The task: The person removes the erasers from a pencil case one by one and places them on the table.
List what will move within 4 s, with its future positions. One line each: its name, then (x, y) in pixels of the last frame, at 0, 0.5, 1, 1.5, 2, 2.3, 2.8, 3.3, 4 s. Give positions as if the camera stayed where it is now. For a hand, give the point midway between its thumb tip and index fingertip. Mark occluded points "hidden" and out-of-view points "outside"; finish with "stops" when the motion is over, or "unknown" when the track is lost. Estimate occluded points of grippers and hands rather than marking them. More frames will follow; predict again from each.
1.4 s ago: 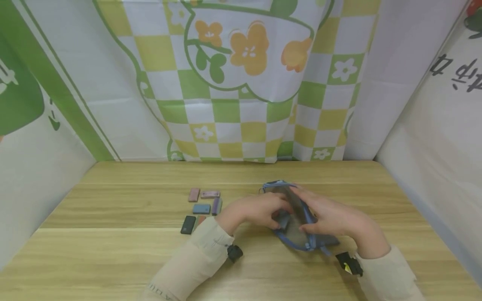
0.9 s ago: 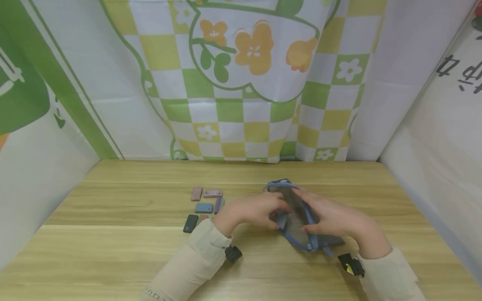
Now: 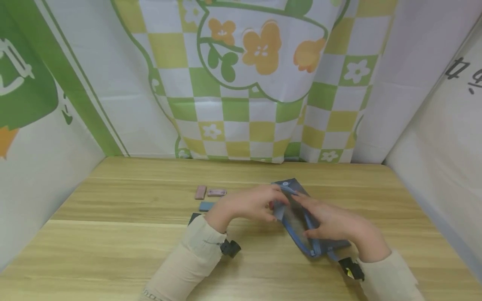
gray-blue eraser: (279, 212) (271, 211) (258, 210) (246, 207) (232, 206) (222, 206) (205, 203) (194, 203) (189, 205)
left hand: (274, 210) (266, 210) (255, 210) (243, 207) (230, 206) (219, 206) (203, 202) (193, 201) (188, 203)
right hand: (290, 211) (289, 213) (288, 214) (284, 218) (284, 221) (287, 224) (288, 228) stops

